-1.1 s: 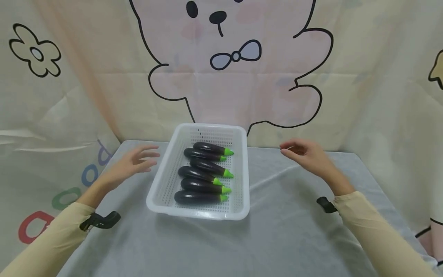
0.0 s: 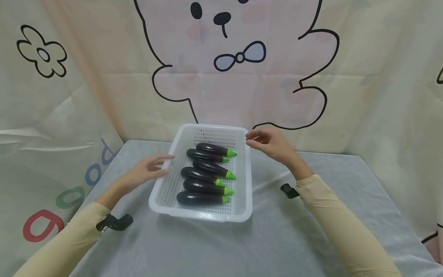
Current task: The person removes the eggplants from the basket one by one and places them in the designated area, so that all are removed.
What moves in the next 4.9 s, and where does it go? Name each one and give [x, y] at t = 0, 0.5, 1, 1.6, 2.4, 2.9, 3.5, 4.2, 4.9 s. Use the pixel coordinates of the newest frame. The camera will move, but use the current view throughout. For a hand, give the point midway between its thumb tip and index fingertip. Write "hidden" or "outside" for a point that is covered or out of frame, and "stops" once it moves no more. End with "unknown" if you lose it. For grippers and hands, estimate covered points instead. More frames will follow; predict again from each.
dark purple eggplant with green stem: [215, 149] [215, 149] [215, 149] [215, 149] [215, 149] [215, 149] [210, 149] [208, 150] [204, 140]
right hand: [250, 141] [237, 140] [225, 134] [220, 131] [211, 137] [208, 141] [207, 146] [207, 147] [202, 133]

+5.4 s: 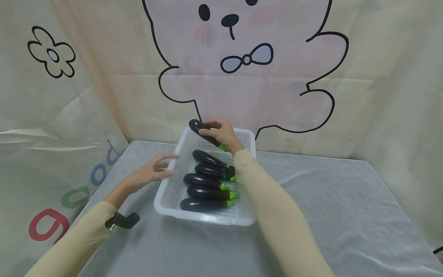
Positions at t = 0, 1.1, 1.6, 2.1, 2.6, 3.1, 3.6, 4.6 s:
dark purple eggplant with green stem: [208, 135] [232, 121] [250, 124] [264, 129] [281, 139] [289, 149] [290, 155] [279, 158]
right hand: [204, 127] [229, 112] [248, 115] [264, 120] [282, 130] [291, 138] [292, 143] [286, 142]

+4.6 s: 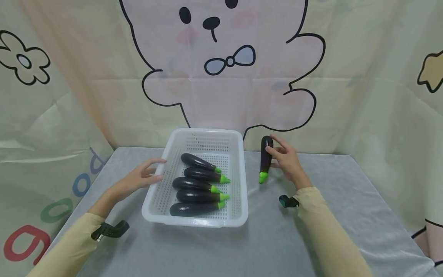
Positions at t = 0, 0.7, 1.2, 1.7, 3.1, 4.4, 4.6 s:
dark purple eggplant with green stem: [266, 158] [263, 160] [261, 161] [260, 163] stops
right hand: [272, 141] [268, 145] [266, 147] [265, 149] [273, 151] [281, 144] [276, 144]

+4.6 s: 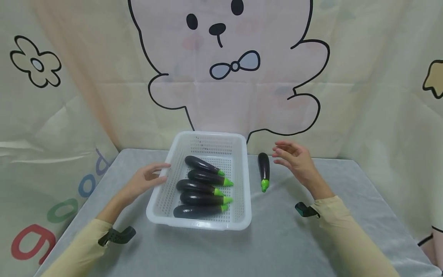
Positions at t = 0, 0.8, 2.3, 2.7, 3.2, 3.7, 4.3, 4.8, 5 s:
right hand: [280, 148] [257, 144] [214, 131] [205, 132] [200, 141] [197, 148] [197, 156] stops

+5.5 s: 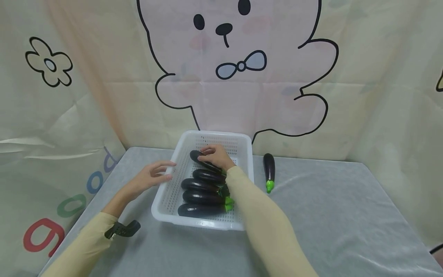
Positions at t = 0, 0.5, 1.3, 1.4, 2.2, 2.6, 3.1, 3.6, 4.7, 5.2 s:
dark purple eggplant with green stem: [208, 162] [206, 157] [205, 151] [204, 150] [213, 142] [220, 141] [229, 140] [243, 140] [277, 146] [287, 156]
right hand: [201, 155] [200, 147] [200, 140] [200, 139] [205, 127] [213, 125] [222, 125] [238, 123] [279, 128] [290, 138]

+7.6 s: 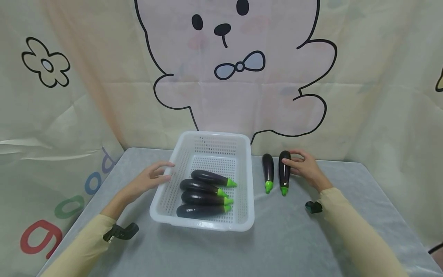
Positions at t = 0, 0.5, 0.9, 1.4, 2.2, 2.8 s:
right hand: [290, 156] [286, 157] [288, 158] [300, 155] [293, 151] [274, 146]

